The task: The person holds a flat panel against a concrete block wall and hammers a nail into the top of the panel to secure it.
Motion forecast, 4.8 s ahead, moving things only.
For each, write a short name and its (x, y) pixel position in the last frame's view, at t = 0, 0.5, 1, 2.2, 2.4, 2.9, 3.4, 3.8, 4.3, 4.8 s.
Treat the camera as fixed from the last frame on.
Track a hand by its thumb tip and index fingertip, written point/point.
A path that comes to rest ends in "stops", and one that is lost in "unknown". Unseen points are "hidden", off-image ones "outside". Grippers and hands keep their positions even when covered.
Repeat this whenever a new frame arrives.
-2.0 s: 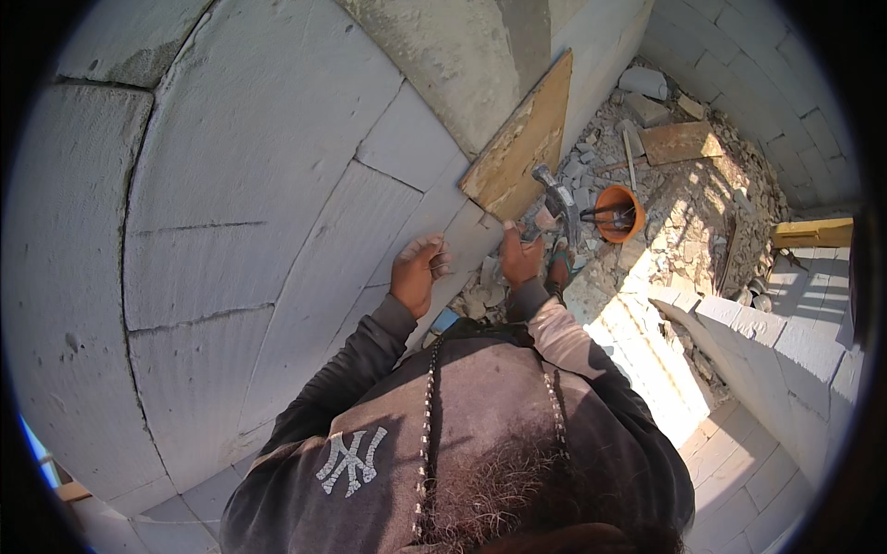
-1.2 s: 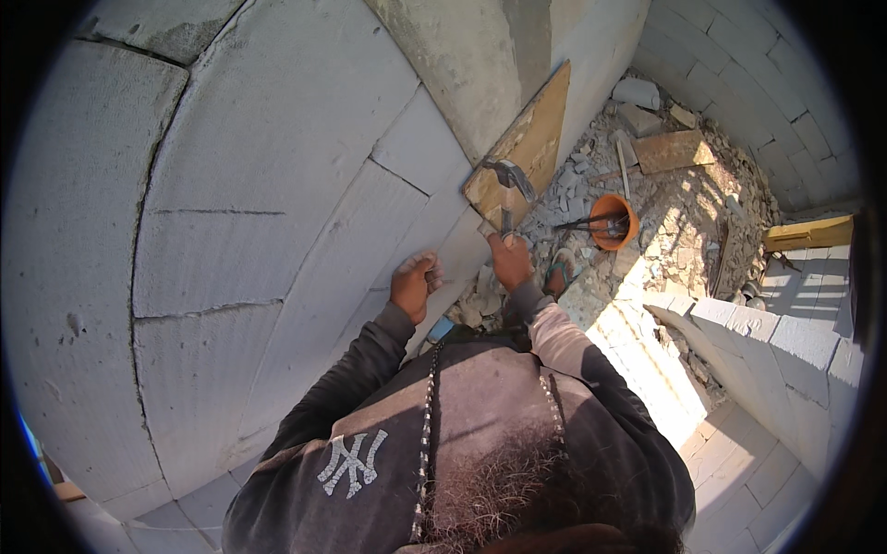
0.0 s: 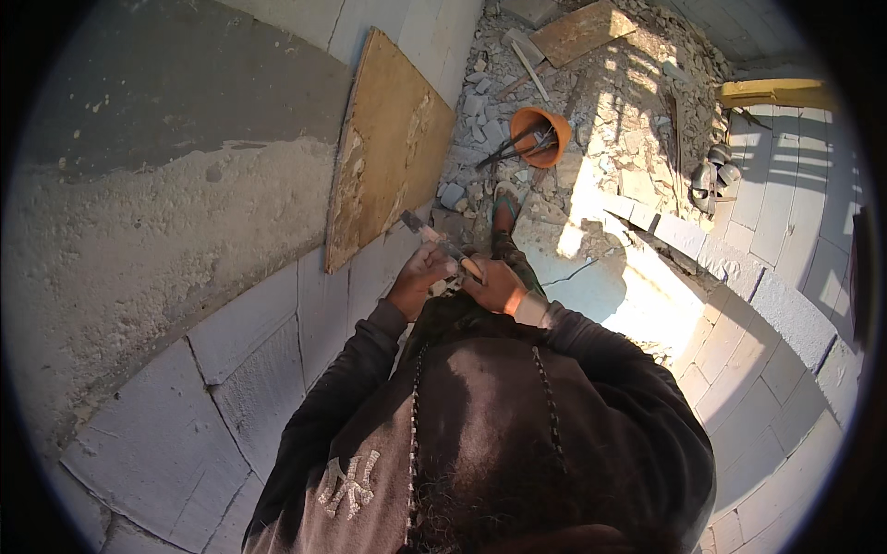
claw hammer: (449, 251) (452, 264) (446, 265) (455, 266) (451, 261) (456, 257) (459, 232) (453, 234) (433, 258) (404, 284)
left hand: (444, 257)/(447, 248) (453, 222)/(453, 234) (458, 246)/(454, 255) (461, 250)/(462, 259) (458, 247)/(460, 254) (463, 241)/(464, 250) (467, 218)/(468, 225) (464, 221)/(460, 231) (451, 250)/(446, 259) (431, 270)/(437, 253)
right hand: (463, 280)/(471, 274) (529, 172)/(548, 166) (563, 151)/(573, 144) (523, 174)/(528, 166) (518, 171)/(526, 167) (523, 168)/(527, 168) (525, 151)/(524, 152) (534, 158)/(534, 159) (538, 140)/(539, 140) (476, 246)/(473, 245)

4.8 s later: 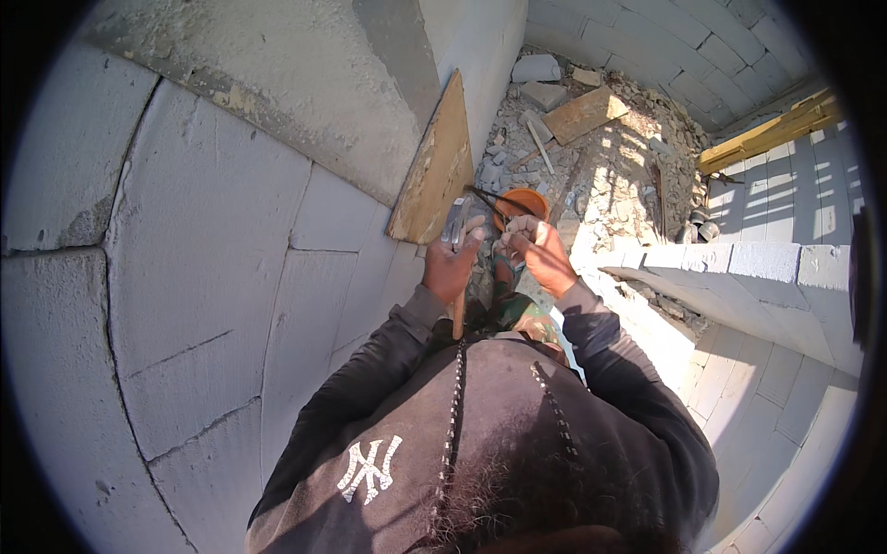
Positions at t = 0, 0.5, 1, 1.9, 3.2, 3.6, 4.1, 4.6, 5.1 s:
claw hammer: (455, 252) (488, 213) (511, 153) (511, 139) (497, 154) (502, 150) (481, 149) (496, 157) (489, 142)
left hand: (482, 237)/(484, 232) (511, 202)/(518, 204) (539, 141)/(538, 152) (516, 137)/(521, 134) (444, 104)/(450, 101) (441, 104)/(447, 99) (438, 102)/(446, 98) (436, 107)/(445, 105) (419, 119)/(433, 118)
right hand: (515, 229)/(512, 230) (543, 209)/(538, 204) (553, 134)/(552, 134) (535, 179)/(538, 187) (496, 190)/(498, 194) (490, 166)/(491, 172) (473, 165)/(472, 177) (472, 167)/(477, 182) (469, 161)/(468, 174)

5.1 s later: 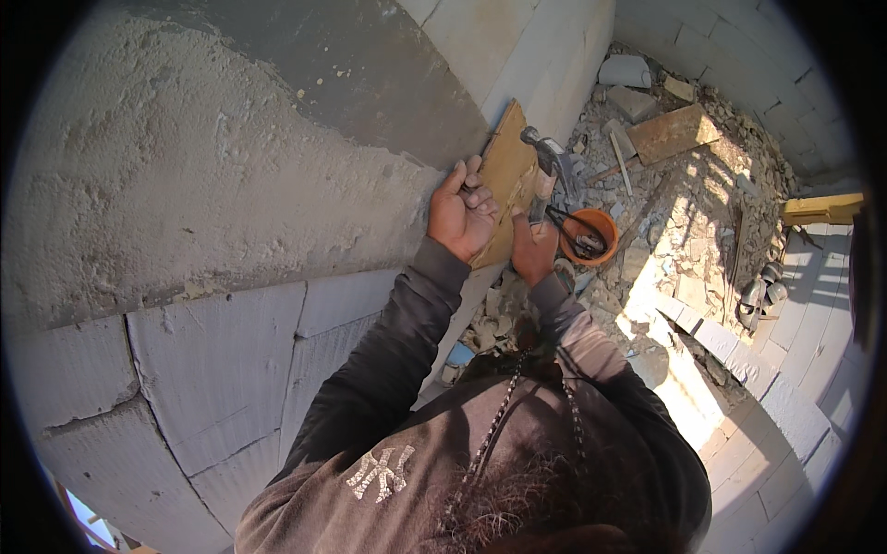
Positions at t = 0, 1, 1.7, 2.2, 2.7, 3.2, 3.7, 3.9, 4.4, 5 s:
claw hammer: (542, 191) (516, 172) (526, 175) (527, 174) (532, 180) (540, 183) (545, 168) (546, 170) (559, 171) (581, 174)
left hand: (459, 165)/(477, 161) (451, 258)/(458, 254) (444, 264)/(455, 259) (442, 263)/(450, 263) (445, 260)/(455, 259) (475, 199)/(478, 209) (476, 210)/(482, 213) (475, 212)/(485, 206) (519, 145)/(525, 141) (517, 119)/(521, 118)
right hand: (515, 213)/(514, 225) (508, 209)/(514, 221) (508, 205)/(511, 215) (508, 204)/(511, 215) (520, 216)/(521, 230) (538, 200)/(525, 228) (547, 182)/(551, 217) (548, 180)/(554, 214) (566, 192)/(564, 216) (575, 210)/(573, 225)

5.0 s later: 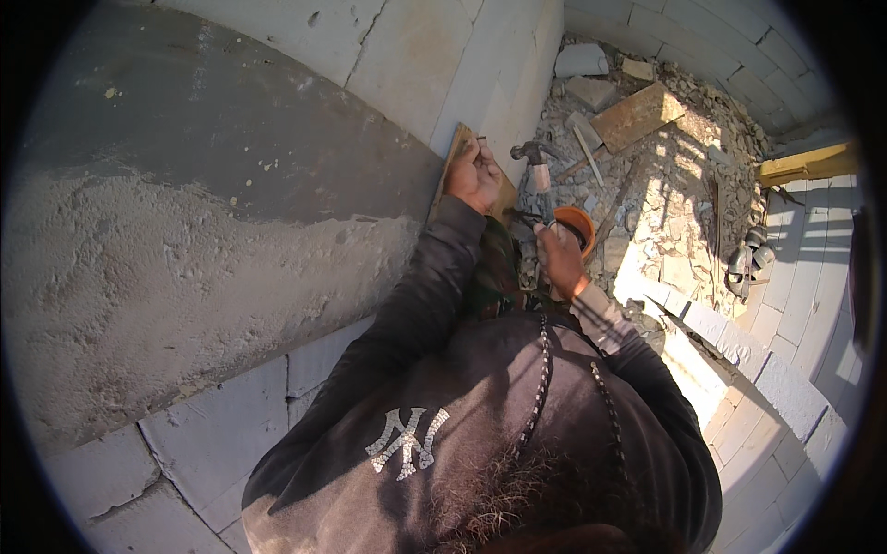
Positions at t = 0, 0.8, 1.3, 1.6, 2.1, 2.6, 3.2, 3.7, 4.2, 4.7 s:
claw hammer: (542, 187) (526, 178) (508, 178) (510, 177) (529, 181) (528, 190) (544, 197) (550, 202) (537, 184) (513, 195)
right hand: (540, 225)/(540, 240) (520, 204)/(518, 224) (506, 208)/(515, 230) (505, 209)/(510, 224) (517, 212)/(516, 232) (517, 216)/(520, 235) (529, 222)/(530, 244) (517, 212)/(518, 239) (522, 208)/(517, 222) (505, 216)/(510, 236)

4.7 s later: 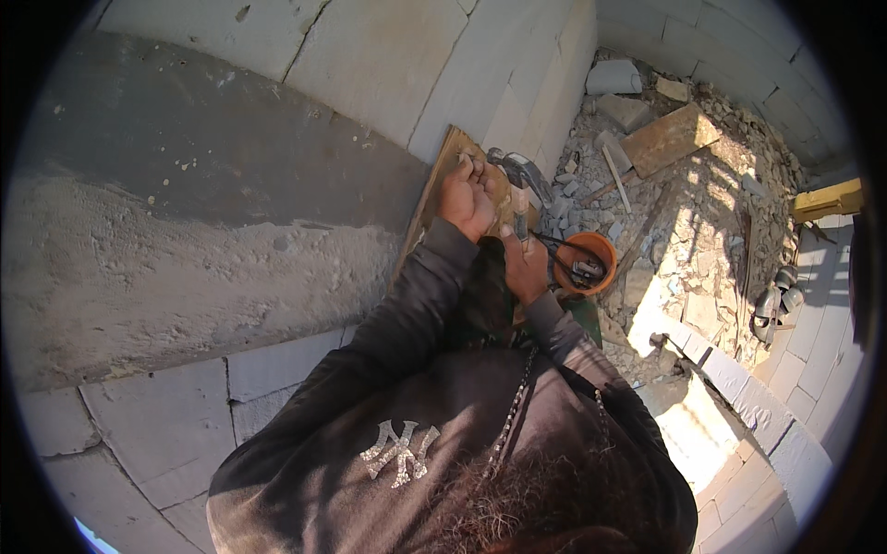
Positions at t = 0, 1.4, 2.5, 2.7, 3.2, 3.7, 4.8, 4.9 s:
claw hammer: (520, 208) (509, 208) (491, 190) (483, 193) (488, 197) (575, 249) (611, 350) (614, 357)
left hand: (465, 153)/(470, 152) (449, 217)/(441, 167) (451, 212)/(441, 165) (453, 214)/(442, 168) (453, 216)/(442, 171) (469, 224)/(450, 171) (403, 323)/(424, 331) (402, 323)/(425, 330)
right hand: (508, 231)/(513, 254) (492, 230)/(480, 238) (494, 222)/(482, 248) (493, 221)/(483, 248) (491, 222)/(483, 252) (575, 270)/(571, 299) (610, 367)/(611, 385) (611, 373)/(612, 391)

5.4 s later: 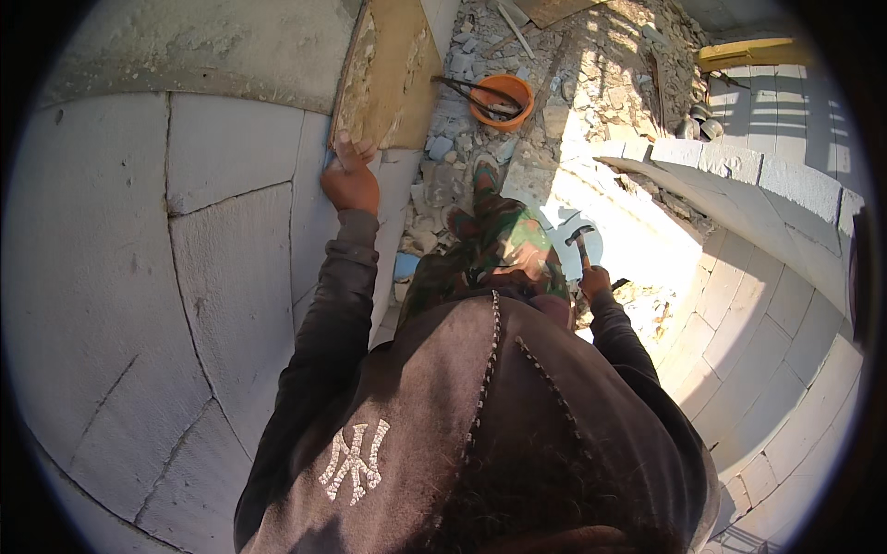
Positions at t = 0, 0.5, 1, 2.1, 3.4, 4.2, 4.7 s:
claw hammer: (583, 253) (574, 220) (569, 211) hidden (494, 160) (456, 163) (464, 159)
left hand: (344, 137)/(367, 147) (407, 156)/(410, 157) (476, 112)/(472, 112) (510, 91)/(508, 92) (364, 137)/(371, 131) (355, 149)/(361, 142) (345, 150)/(350, 142)
right hand: (581, 268)/(583, 267) (577, 224)/(577, 222) (570, 213)/(572, 219) (570, 210)/(575, 210) (490, 213)/(493, 200) (452, 217)/(463, 230) (461, 211)/(468, 222)

